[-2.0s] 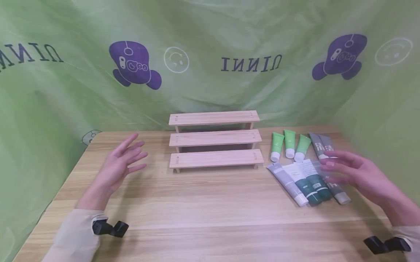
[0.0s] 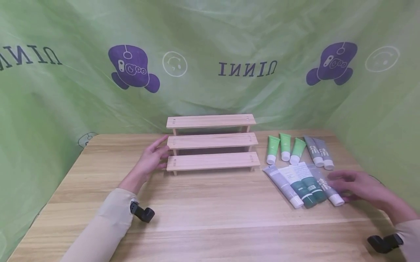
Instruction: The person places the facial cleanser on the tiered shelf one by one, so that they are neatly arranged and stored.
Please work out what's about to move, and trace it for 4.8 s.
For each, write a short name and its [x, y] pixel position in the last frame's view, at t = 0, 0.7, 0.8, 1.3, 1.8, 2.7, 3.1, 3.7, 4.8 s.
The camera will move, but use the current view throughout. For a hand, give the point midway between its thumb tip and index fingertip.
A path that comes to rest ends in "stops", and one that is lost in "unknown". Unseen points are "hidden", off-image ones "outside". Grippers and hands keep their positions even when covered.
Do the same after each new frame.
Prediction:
gray cleanser tube with white cap: [326, 186] [325, 186] [325, 185] [325, 186] [326, 186] [333, 186] [332, 188] [300, 185] [239, 154]
right hand: [333, 181] [328, 181] [328, 182] [326, 184] [326, 186] [337, 186] [334, 188] [304, 182] [240, 155]

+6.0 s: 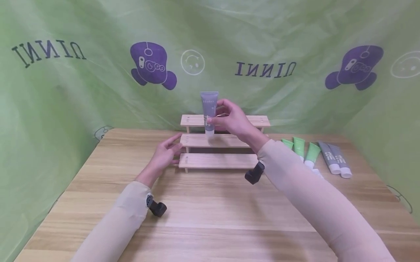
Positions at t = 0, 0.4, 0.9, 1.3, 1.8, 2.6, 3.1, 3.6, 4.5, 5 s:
gray cleanser tube with white cap: [209, 113] [205, 103] [198, 100] stops
right hand: [210, 115] [205, 105] [199, 102] [198, 101] [197, 102] [197, 102] [211, 108] [237, 125] [297, 173] [321, 182]

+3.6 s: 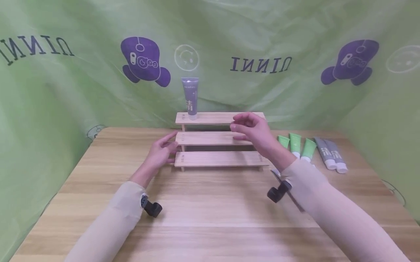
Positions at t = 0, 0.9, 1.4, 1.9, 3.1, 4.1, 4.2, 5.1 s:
right hand: [233, 123] [294, 170] [317, 178] [333, 176] [323, 178] stops

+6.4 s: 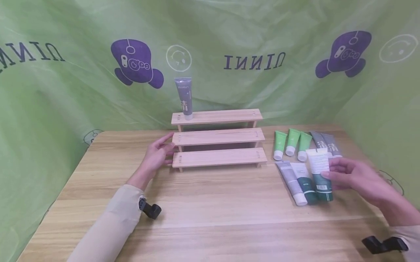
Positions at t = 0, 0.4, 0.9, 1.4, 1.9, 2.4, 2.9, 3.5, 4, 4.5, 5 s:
white and dark green cleanser tube: [321, 175] [300, 168] [275, 151] [248, 131] [229, 109] [219, 99] [215, 100] stops
right hand: [327, 170] [306, 165] [280, 149] [251, 130] [232, 107] [221, 96] [218, 97] [217, 98] [223, 104] [242, 121] [278, 146]

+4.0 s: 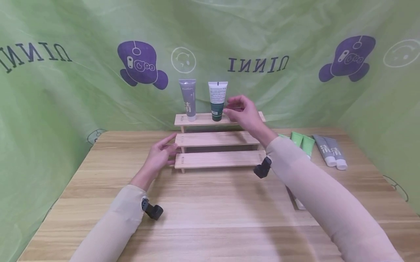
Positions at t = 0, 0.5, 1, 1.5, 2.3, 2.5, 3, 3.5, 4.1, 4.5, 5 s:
right hand: [227, 105] [245, 123] [280, 148] [310, 172] [315, 181] [313, 182] [311, 184] stops

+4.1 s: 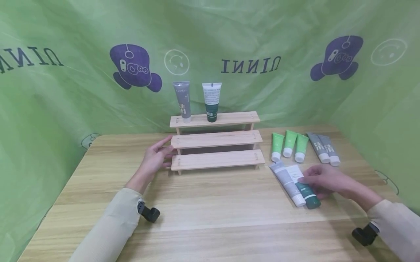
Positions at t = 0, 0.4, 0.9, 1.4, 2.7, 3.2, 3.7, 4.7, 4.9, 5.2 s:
white and dark green cleanser tube: [303, 186] [303, 187] [304, 188] [305, 188] [311, 189] [308, 186] [295, 178] [273, 143] [269, 134] [262, 122]
right hand: [303, 182] [303, 183] [305, 184] [308, 182] [315, 183] [312, 180] [299, 172] [276, 139] [271, 131] [265, 118]

